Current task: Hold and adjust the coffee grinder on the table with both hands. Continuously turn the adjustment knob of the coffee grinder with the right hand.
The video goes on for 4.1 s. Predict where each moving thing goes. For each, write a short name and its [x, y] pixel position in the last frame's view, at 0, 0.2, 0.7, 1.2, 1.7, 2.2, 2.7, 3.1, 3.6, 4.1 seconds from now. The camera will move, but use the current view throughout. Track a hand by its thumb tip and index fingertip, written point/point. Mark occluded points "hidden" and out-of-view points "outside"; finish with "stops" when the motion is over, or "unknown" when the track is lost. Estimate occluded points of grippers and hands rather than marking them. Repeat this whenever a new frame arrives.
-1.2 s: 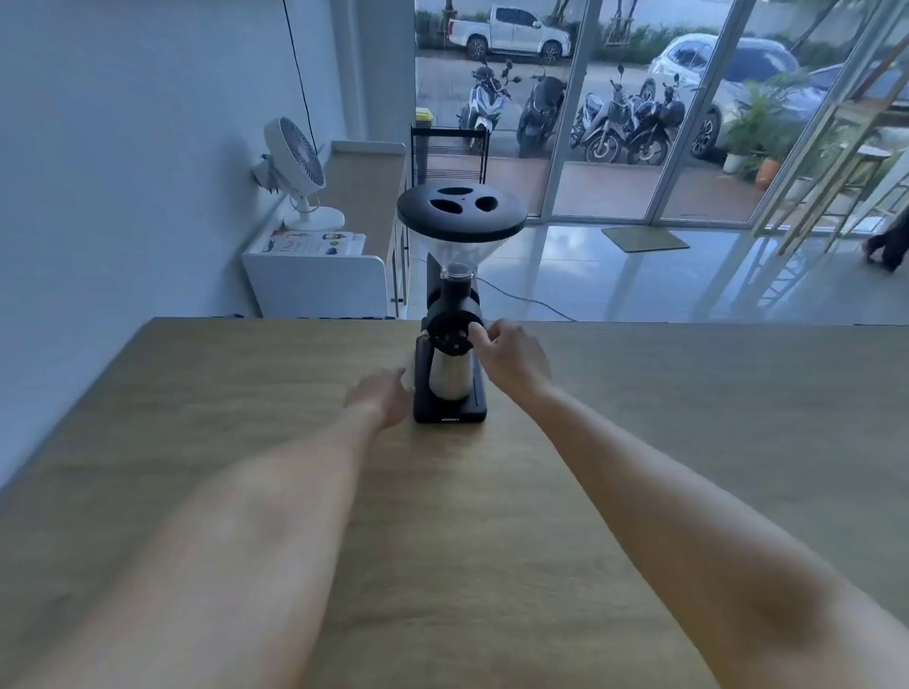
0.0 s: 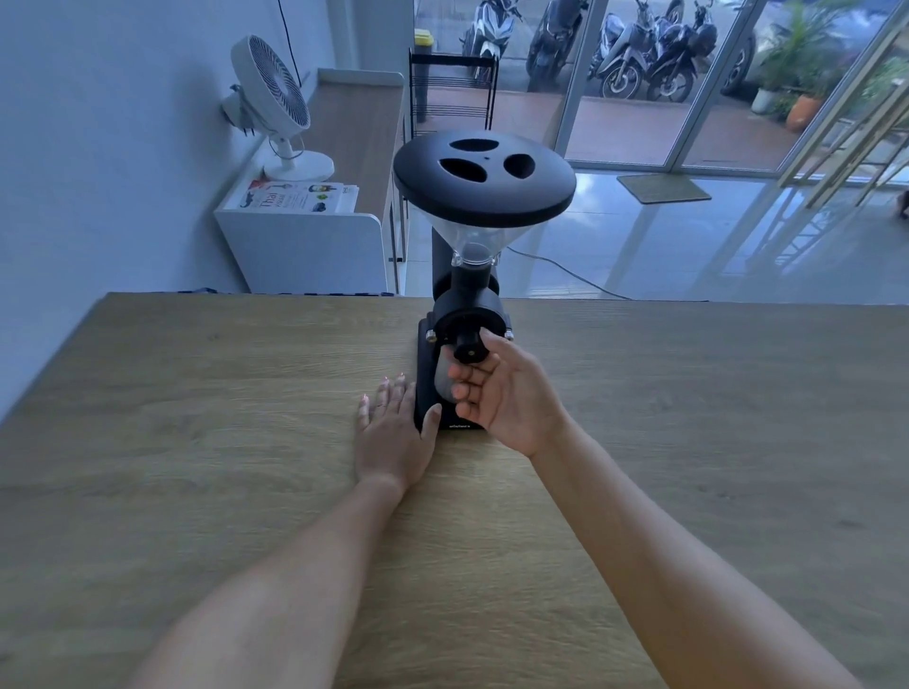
right hand: [474, 336]/[441, 356] [475, 335]/[448, 356] [474, 333]/[453, 356] [472, 333]/[456, 353] [470, 333]/[463, 353] [468, 333]/[466, 356] [480, 335]/[446, 357] [480, 333]/[452, 355] [477, 332]/[460, 352] [474, 332]/[465, 359]

